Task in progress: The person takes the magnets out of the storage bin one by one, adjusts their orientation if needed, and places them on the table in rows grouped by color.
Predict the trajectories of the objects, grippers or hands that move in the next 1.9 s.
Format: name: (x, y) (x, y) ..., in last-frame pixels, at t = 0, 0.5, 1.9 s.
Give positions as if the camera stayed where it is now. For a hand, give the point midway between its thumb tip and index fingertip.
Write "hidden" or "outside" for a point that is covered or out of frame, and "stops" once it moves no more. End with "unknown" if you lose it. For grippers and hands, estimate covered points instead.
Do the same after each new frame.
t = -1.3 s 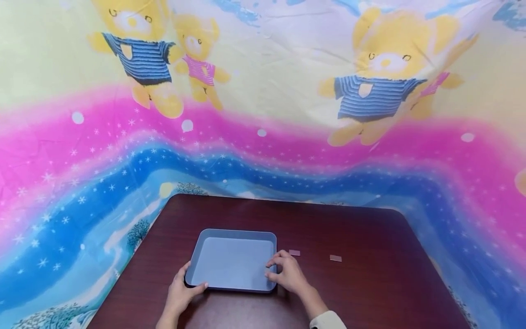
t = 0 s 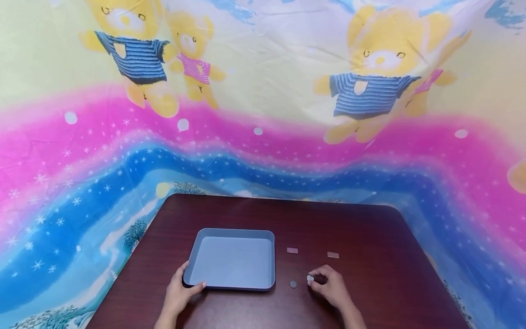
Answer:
small round gray magnet: (310, 279) (327, 280) (336, 284)
right hand: (312, 281) (328, 281) (339, 286)

